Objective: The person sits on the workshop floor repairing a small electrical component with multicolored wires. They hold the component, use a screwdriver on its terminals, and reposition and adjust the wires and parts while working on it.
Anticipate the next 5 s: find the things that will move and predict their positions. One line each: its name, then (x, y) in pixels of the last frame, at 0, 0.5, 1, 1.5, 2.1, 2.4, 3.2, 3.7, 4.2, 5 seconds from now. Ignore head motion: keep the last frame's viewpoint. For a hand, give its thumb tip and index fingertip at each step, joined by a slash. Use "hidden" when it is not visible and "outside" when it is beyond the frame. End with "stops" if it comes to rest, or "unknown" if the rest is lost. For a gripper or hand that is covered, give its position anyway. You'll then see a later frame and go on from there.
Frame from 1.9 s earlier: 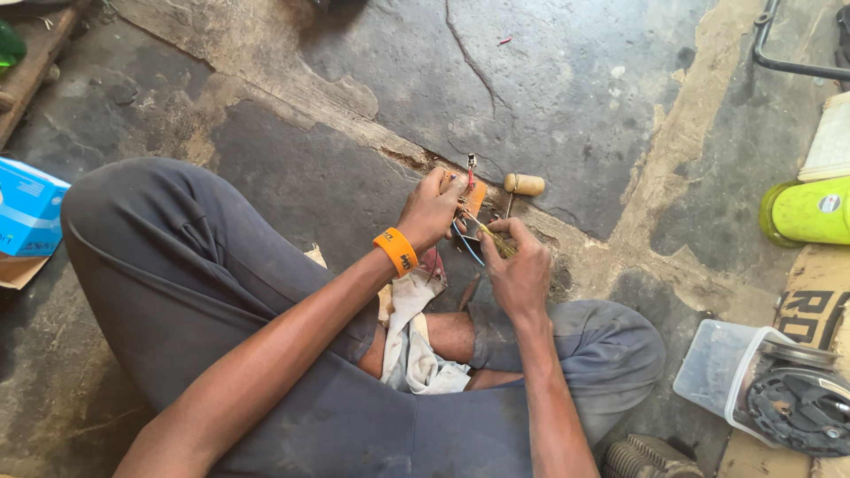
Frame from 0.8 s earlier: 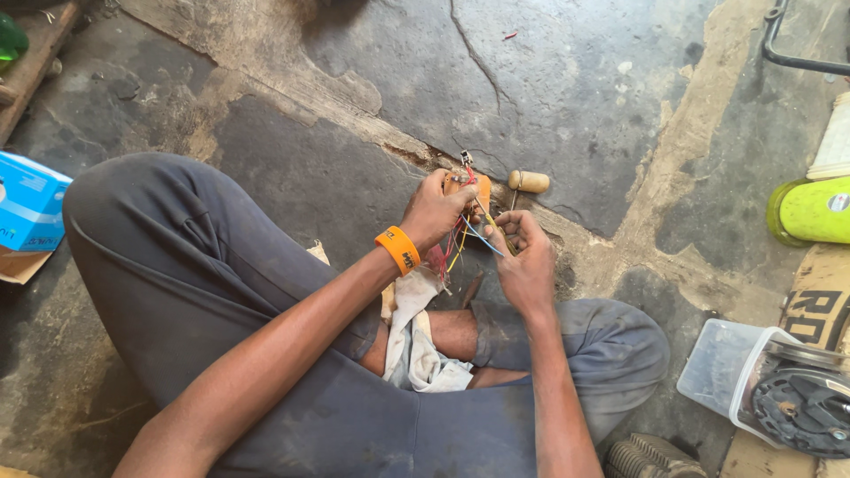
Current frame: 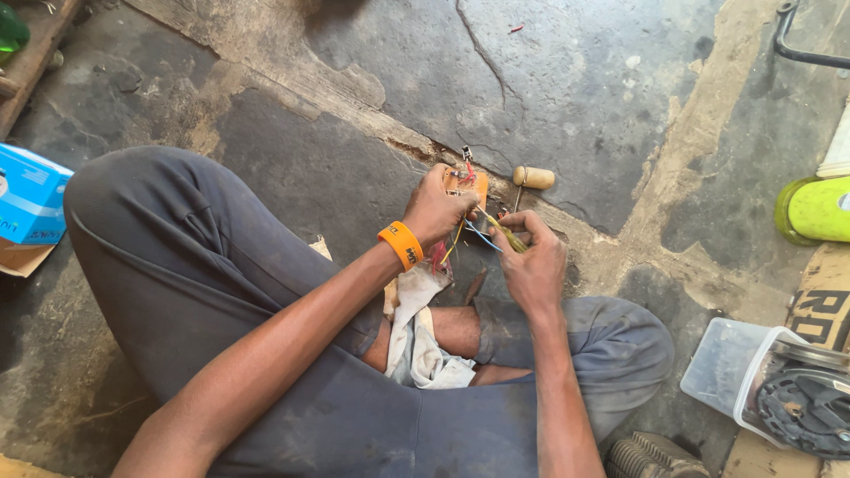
orange circuit board with multicolored wires: (466, 191) (463, 190) (469, 182) (488, 181) (456, 171) (455, 160) (486, 156) (514, 151) (504, 137) (477, 131)
small yellow-handled screwdriver: (501, 228) (494, 227) (493, 218) (509, 210) (476, 199) (472, 187) (505, 184) (532, 181) (525, 169) (515, 150)
left hand: (475, 196)/(462, 186) (470, 196)/(454, 184) (475, 186)/(461, 173) (489, 173)/(487, 166) (458, 141)/(447, 159) (455, 129)/(445, 149) (487, 129)/(475, 141) (525, 134)/(511, 141) (516, 134)/(509, 132) (478, 101)/(479, 114)
right hand: (495, 231)/(503, 225) (487, 229)/(497, 226) (490, 224)/(498, 224) (507, 219)/(510, 217) (470, 210)/(480, 206) (465, 196)/(474, 194) (502, 193)/(507, 186) (527, 187)/(532, 189) (520, 176)/(522, 177) (519, 162)/(515, 152)

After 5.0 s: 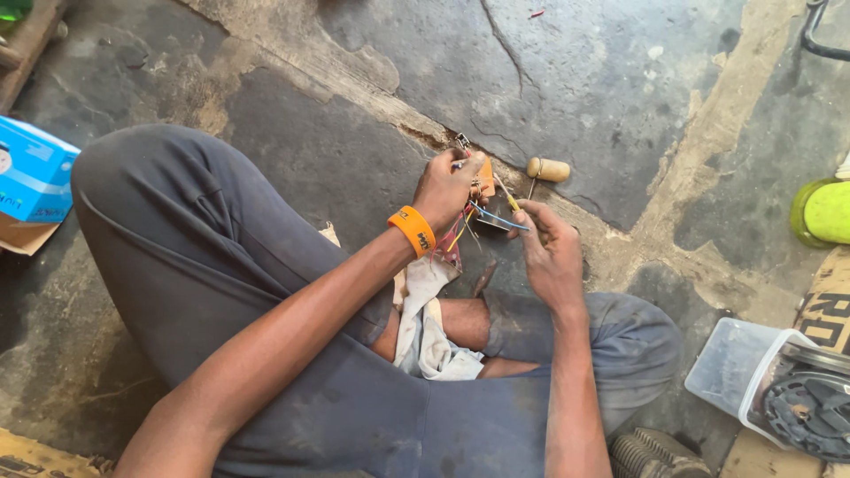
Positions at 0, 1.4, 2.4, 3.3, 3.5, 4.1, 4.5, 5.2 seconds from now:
orange circuit board with multicolored wires: (478, 181) (488, 188) (501, 183) (504, 182) (502, 171) (491, 153) (501, 157) (505, 161)
small yellow-handled screwdriver: (513, 203) (502, 210) (512, 205) (514, 201) (531, 195) (512, 191) (527, 190) (532, 196)
left hand: (480, 155)/(481, 164) (501, 176)/(495, 181) (518, 162)/(508, 174) (519, 159)/(510, 171) (511, 144)/(501, 154) (495, 159)/(492, 139) (502, 140)/(502, 145) (506, 130)/(508, 145)
right hand: (516, 216)/(513, 204) (506, 218)/(499, 211) (517, 215)/(504, 212) (521, 213)/(513, 213) (534, 205)/(529, 200) (520, 203)/(512, 200) (529, 202)/(526, 197) (530, 207)/(526, 196)

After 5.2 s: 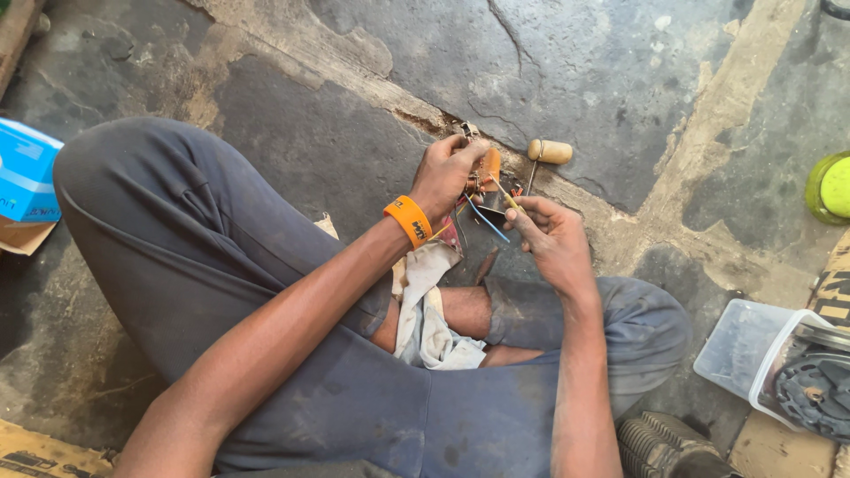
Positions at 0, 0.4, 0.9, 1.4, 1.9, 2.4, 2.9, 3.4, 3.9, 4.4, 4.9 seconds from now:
orange circuit board with multicolored wires: (483, 170) (488, 170) (482, 175) (489, 172) (496, 177) (501, 181) (546, 199) (473, 176) (436, 139) (406, 121) (381, 116)
small yellow-handled screwdriver: (513, 203) (510, 202) (506, 208) (521, 205) (511, 211) (541, 207) (566, 208) (497, 186) (465, 157) (436, 143) (419, 132)
left hand: (482, 140)/(486, 154) (489, 143)/(488, 156) (487, 141)/(484, 159) (489, 142)/(488, 153) (504, 149)/(497, 164) (507, 155)/(500, 169) (559, 196)/(557, 193) (475, 174)/(488, 150) (426, 155)/(453, 120) (387, 102)/(413, 106) (368, 75)/(378, 112)
right hand: (510, 214)/(507, 203) (512, 216)/(505, 209) (509, 223)/(504, 208) (520, 218)/(512, 209) (513, 223)/(506, 215) (535, 218)/(530, 221) (557, 213)/(549, 228) (484, 186)/(482, 200) (451, 161)/(450, 171) (414, 142)/(411, 148) (394, 135)/(394, 141)

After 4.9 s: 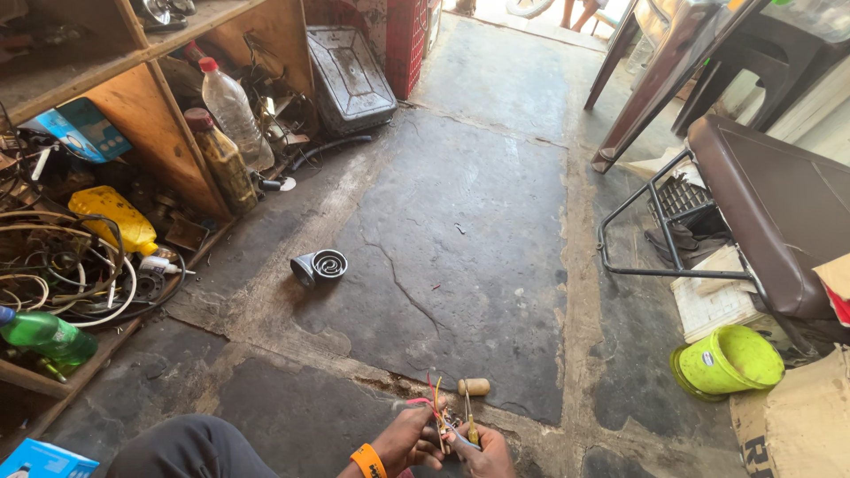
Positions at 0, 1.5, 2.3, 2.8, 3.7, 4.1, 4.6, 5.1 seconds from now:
orange circuit board with multicolored wires: (444, 425) (419, 409) (409, 399) (393, 398) (388, 382) (386, 384) stops
small yellow-handled screwdriver: (471, 429) hidden (438, 393) (425, 406) (421, 405) (417, 401) (412, 399) (407, 400)
left hand: (440, 399)/(447, 424) (408, 384)/(421, 413) (407, 394)/(404, 386) (396, 387)/(391, 386) (382, 378)/(388, 373) (383, 379)/(386, 376) (382, 381)/(386, 378) (389, 386)/(393, 386)
right hand: (451, 436)/(451, 442) (425, 414)/(414, 415) (422, 389)/(413, 399) (408, 399)/(405, 405) (395, 404)/(403, 391) (393, 403)/(400, 387) (386, 401)/(388, 392) (386, 403)/(396, 401)

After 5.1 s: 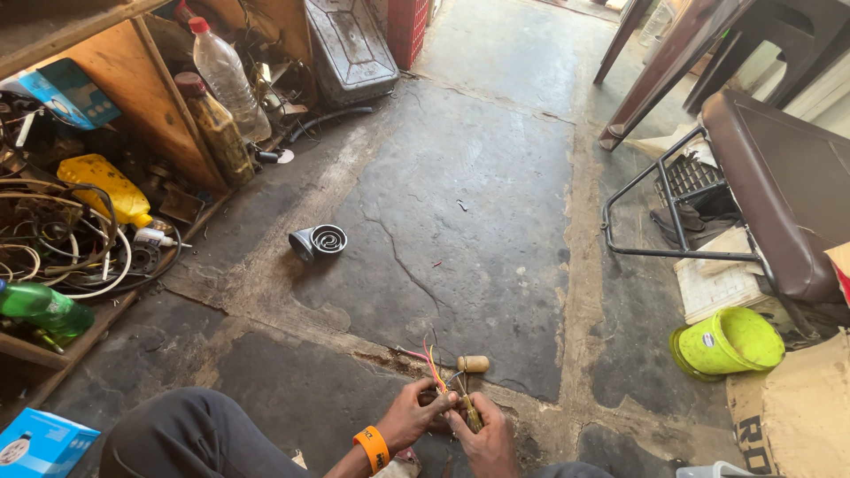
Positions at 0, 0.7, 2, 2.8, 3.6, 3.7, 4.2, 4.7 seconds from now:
orange circuit board with multicolored wires: (442, 396) (443, 397) (448, 397) (451, 400) (460, 397) (460, 397) (458, 384) (458, 381)
left hand: (453, 397)/(453, 395) (454, 394)/(450, 395) (455, 387)/(449, 402) (463, 391)/(457, 395) (476, 399)/(463, 383) (474, 400)/(462, 379) (459, 390)/(458, 369) (461, 394)/(458, 364)
right hand: (450, 414)/(459, 412) (454, 410)/(461, 407) (461, 404)/(459, 391) (462, 406)/(458, 399) (469, 402)/(472, 399) (471, 402)/(473, 397) (467, 396)/(466, 393) (469, 398)/(460, 402)

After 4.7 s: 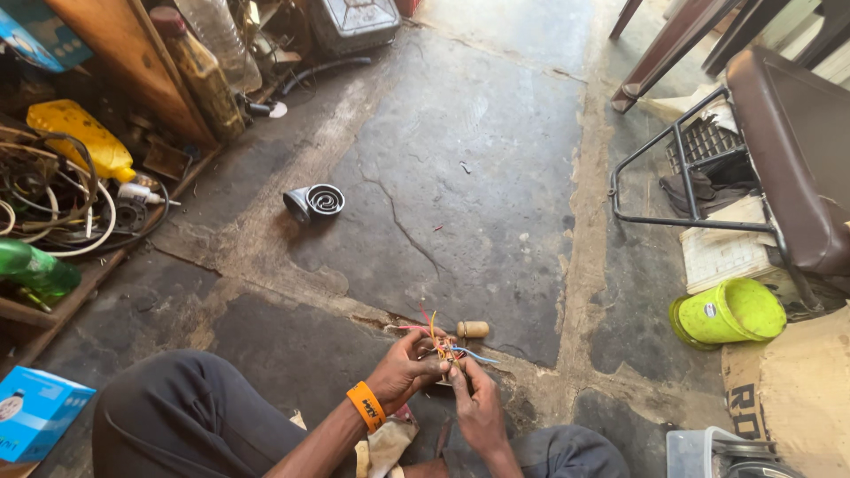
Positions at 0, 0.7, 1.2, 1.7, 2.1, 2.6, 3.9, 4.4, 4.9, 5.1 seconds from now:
orange circuit board with multicolored wires: (442, 353) (439, 365) (438, 376) (435, 374) (437, 361) (439, 352) (430, 369) (437, 350) (435, 345) (426, 356)
small yellow-handled screwdriver: (463, 369) (462, 364) (465, 379) (448, 381) (460, 375) (454, 385) (443, 378) (459, 376) (460, 363) (455, 364)
left hand: (444, 366)/(443, 337) (430, 335)/(448, 357) (440, 348)/(440, 382) (436, 354)/(439, 375) (434, 353)/(436, 348) (434, 360)/(438, 324) (429, 351)/(435, 366) (433, 356)/(433, 335) (433, 346)/(429, 325) (428, 334)/(430, 345)
right hand: (452, 369)/(443, 372) (463, 372)/(460, 360) (447, 373)/(451, 360) (441, 379)/(443, 368) (445, 369)/(442, 368) (452, 367)/(444, 374) (436, 374)/(435, 366) (439, 363)/(436, 366) (445, 358)/(435, 362) (437, 357)/(436, 354)

